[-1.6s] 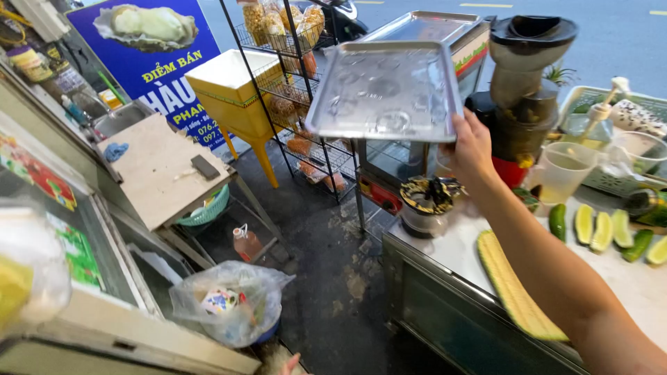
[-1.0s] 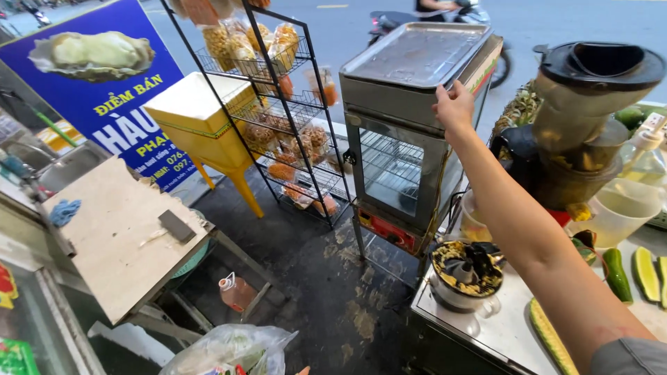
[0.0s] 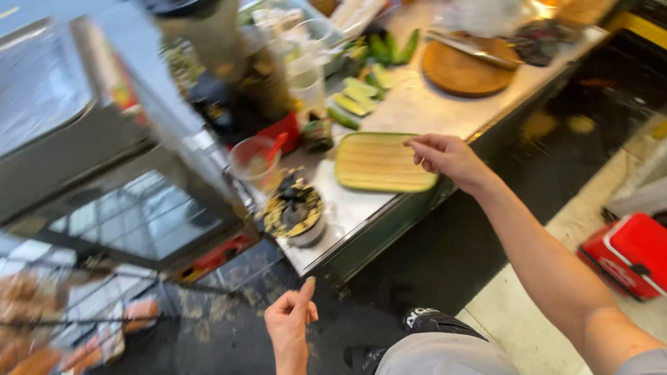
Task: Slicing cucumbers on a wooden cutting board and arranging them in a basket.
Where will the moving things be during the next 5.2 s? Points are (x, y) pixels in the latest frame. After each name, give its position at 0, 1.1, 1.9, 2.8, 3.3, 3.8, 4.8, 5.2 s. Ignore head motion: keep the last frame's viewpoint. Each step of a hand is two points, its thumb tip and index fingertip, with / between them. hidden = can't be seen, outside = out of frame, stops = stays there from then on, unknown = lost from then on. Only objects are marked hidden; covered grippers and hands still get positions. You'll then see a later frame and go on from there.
three whole cucumbers: (392, 47) (392, 47) (363, 46) (368, 46) (331, 175) (335, 196) stops
kitchen knife: (471, 50) (471, 50) (430, 40) (428, 46) (423, 48) (425, 48) (421, 66) (376, 80)
left hand: (306, 288)/(307, 307) (412, 110)/(400, 113) (373, 58)/(346, 54) (397, 58)/(353, 56) (363, 195)/(322, 182) (360, 118)/(332, 118) (436, 57)/(429, 70) (412, 70)/(404, 77)
right hand: (417, 147)/(405, 145) (496, 75)/(510, 85) (459, 61)/(450, 46) (459, 64)/(453, 47) (459, 66)/(457, 52) (459, 60)/(455, 45) (466, 63)/(458, 53) (484, 42)/(482, 35)

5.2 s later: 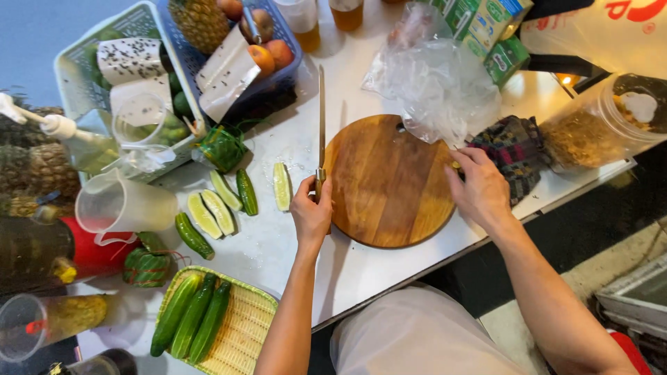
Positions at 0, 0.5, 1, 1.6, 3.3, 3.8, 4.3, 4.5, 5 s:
kitchen knife: (321, 135) (304, 132) (290, 141) (290, 141) (290, 141) (317, 123) (374, 142) (359, 131) (378, 146)
dark patterned cloth: (513, 154) (513, 159) (481, 186) (413, 184) (458, 153) (472, 154) (488, 156) (495, 157) (495, 157)
pale cucumber wedge: (281, 186) (281, 186) (281, 186) (281, 186) (281, 186) (281, 186) (281, 186) (281, 186) (282, 160)
left hand: (329, 181)/(324, 179) (306, 175)/(292, 164) (321, 187)/(300, 178) (313, 179)/(322, 188) (287, 192)/(290, 192) (312, 188)/(303, 186) (370, 204)/(360, 194) (368, 211)/(354, 198) (273, 176)/(257, 166)
right hand: (447, 171)/(454, 153) (458, 149)/(456, 140) (480, 172)/(491, 148) (393, 201)/(406, 167) (456, 140)/(456, 123) unknown

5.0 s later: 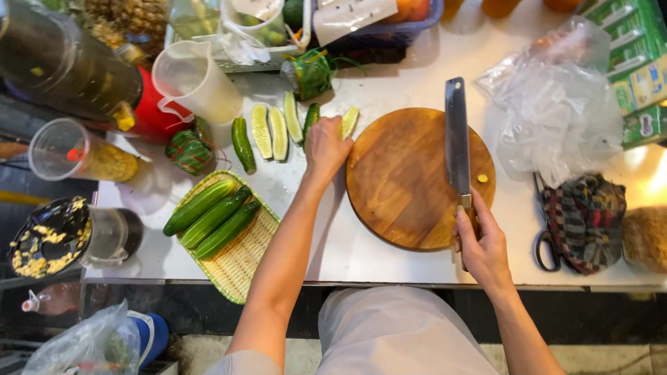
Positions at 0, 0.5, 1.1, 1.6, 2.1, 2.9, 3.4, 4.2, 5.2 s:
kitchen knife: (459, 156) (460, 162) (427, 183) (424, 183) (428, 183) (421, 181) (423, 188) stops
pale cucumber wedge: (348, 123) (425, 180) (426, 185) (426, 184) (427, 184) (427, 185) stops
left hand: (351, 137)/(341, 120) (425, 187)/(422, 173) (422, 194)/(423, 175) (422, 194)/(424, 175) (422, 194)/(423, 176) (422, 198)/(423, 179) (420, 198)/(422, 178) (421, 198)/(421, 180) (417, 202)/(420, 183)
right hand: (459, 216)/(467, 187) (456, 233)/(468, 202) (451, 238)/(451, 223) (449, 240)/(449, 229) (453, 233)/(451, 224) (446, 233)/(445, 222) (448, 240)/(448, 230) (451, 241)/(449, 231) (449, 244)/(447, 235)

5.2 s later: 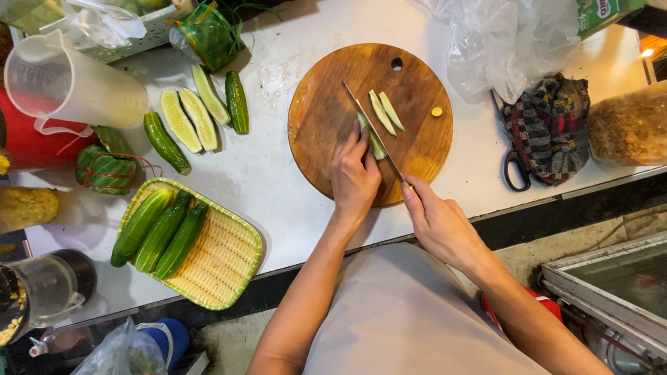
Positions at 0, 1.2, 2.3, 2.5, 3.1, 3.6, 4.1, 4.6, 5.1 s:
kitchen knife: (373, 133) (369, 128) (370, 137) (378, 149) (373, 136) (385, 135) (381, 133) (373, 135) (368, 130)
pale cucumber wedge: (372, 136) (373, 136) (366, 134) (368, 135) (387, 113) stops
green-skinned cucumber wedge: (237, 102) (237, 102) (237, 102) (237, 102) (237, 102) (268, 111) (369, 140) stops
left hand: (367, 151)/(366, 128) (366, 152)/(364, 131) (364, 148)/(362, 137) (364, 149)/(363, 138) (285, 119)/(275, 114) (269, 108)/(255, 92) (366, 141)/(357, 121) (367, 149)/(363, 127) (367, 150)/(365, 127)
right hand: (408, 192)/(406, 180) (401, 189)/(399, 177) (405, 197)/(404, 184) (409, 208)/(409, 191) (408, 197)/(407, 185) (413, 190)/(412, 183) (411, 191)/(410, 177) (406, 193)/(404, 179) (401, 188)/(399, 173)

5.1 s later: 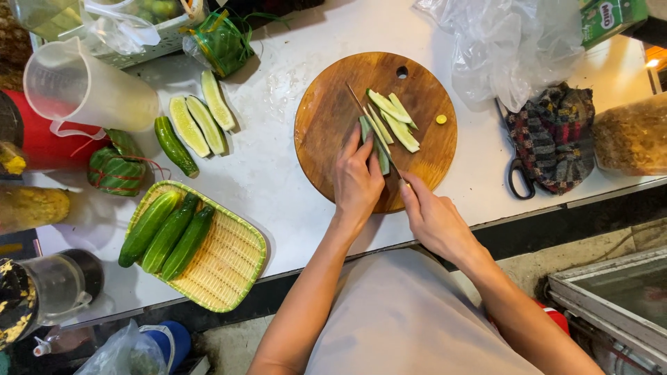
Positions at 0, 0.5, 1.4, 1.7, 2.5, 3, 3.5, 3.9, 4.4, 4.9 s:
kitchen knife: (375, 132) (379, 137) (380, 145) (374, 135) (377, 143) (375, 139) (373, 134) (372, 137) (369, 134) (372, 144)
left hand: (374, 153)/(372, 130) (372, 155)/(371, 130) (372, 154)/(371, 132) (373, 156)/(371, 134) (371, 159)/(370, 133) (369, 153)/(366, 130) (370, 154)/(365, 133) (369, 154)/(364, 129) (366, 156)/(361, 139) (363, 155)/(362, 142)
right hand: (406, 191)/(406, 176) (413, 196)/(412, 186) (414, 202)/(412, 190) (408, 194)/(405, 180) (408, 199)/(407, 187) (408, 197)/(406, 183) (407, 190)/(406, 177) (406, 197)/(404, 185) (404, 191)/(401, 180) (407, 201)/(406, 189)

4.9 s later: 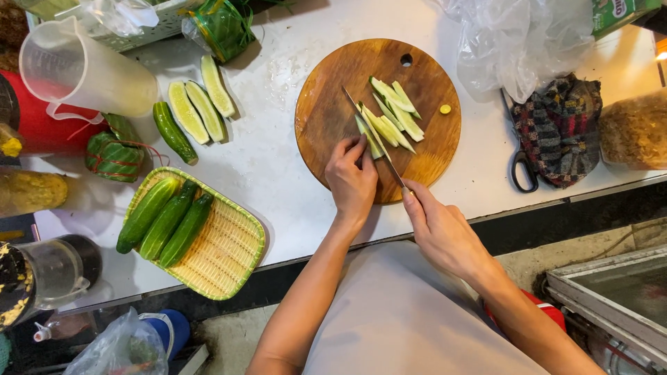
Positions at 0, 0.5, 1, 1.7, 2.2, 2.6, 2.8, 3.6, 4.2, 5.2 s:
kitchen knife: (374, 138) (370, 136) (368, 151) (381, 137) (382, 129) (378, 126) (376, 129) (373, 123) (381, 146) (371, 130)
green-skinned cucumber wedge: (370, 136) (369, 137) (389, 121) stops
pale cucumber wedge: (217, 85) (217, 85) (217, 85) (318, 125) (363, 135) (371, 138) stops
left hand: (365, 149)/(364, 136) (366, 151)/(365, 138) (263, 101)/(248, 92) (305, 133)/(303, 113) (362, 140)/(349, 118) (369, 146)/(365, 123) stops
right hand: (408, 197)/(407, 184) (405, 197)/(405, 183) (404, 206)/(406, 194) (414, 188)/(414, 184) (415, 186)/(413, 175) (408, 187)/(408, 172) (407, 189)/(406, 173) (404, 180)/(403, 168) (412, 201)/(412, 188) (404, 190)/(403, 176)

